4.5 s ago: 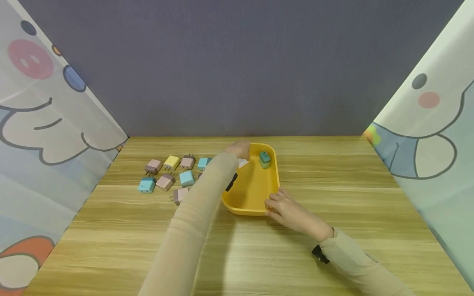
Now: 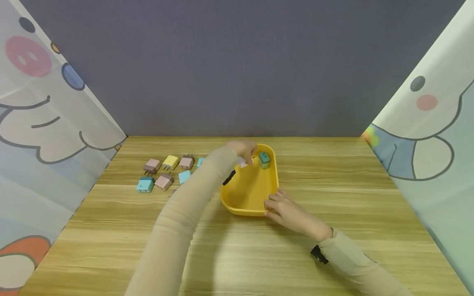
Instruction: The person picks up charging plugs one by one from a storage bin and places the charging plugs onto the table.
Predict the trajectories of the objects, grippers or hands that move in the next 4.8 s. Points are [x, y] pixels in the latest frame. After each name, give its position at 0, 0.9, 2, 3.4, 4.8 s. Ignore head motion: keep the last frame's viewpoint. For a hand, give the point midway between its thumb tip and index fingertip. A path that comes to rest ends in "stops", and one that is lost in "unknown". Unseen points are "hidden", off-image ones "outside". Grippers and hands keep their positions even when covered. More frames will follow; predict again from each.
white charging plug: [243, 163] [237, 160] [224, 165] [201, 169] [171, 180]
left hand: [249, 160] [241, 158] [228, 164] [200, 173] [167, 184]

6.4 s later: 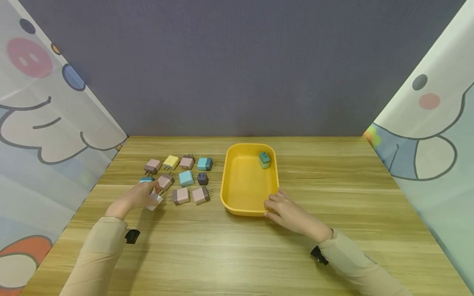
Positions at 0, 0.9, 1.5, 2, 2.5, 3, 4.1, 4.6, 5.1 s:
left hand: [152, 201] [153, 202] [154, 202] [155, 199] [168, 189] [187, 181] [231, 163] [247, 156] [256, 153]

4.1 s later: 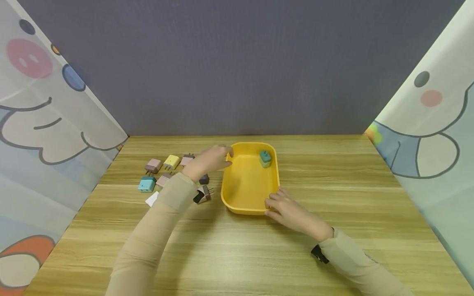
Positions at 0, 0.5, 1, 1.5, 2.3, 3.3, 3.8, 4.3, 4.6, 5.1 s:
left hand: [231, 162] [248, 155] [256, 152] [263, 152] [270, 155] [271, 160] [270, 160] [270, 162] [269, 163] [263, 161]

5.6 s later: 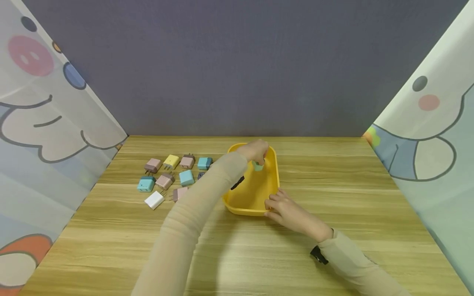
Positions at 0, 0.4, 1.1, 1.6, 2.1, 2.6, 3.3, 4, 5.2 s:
two-tone green charging plug: [258, 165] [257, 164] [253, 161] [243, 159] [232, 157] [217, 158] [197, 162] [176, 168] [147, 183]
left hand: [261, 161] [260, 159] [255, 160] [244, 161] [233, 160] [217, 161] [194, 165] [170, 173] [139, 188]

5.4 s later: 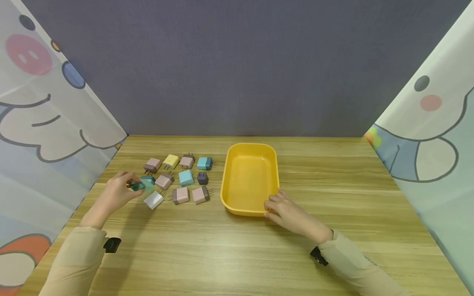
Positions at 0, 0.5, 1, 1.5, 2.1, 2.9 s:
two-tone green charging plug: [141, 186] [137, 192] [136, 196] [135, 198] stops
left hand: [134, 190] [128, 196] [129, 202] [128, 204] [127, 208] [127, 210]

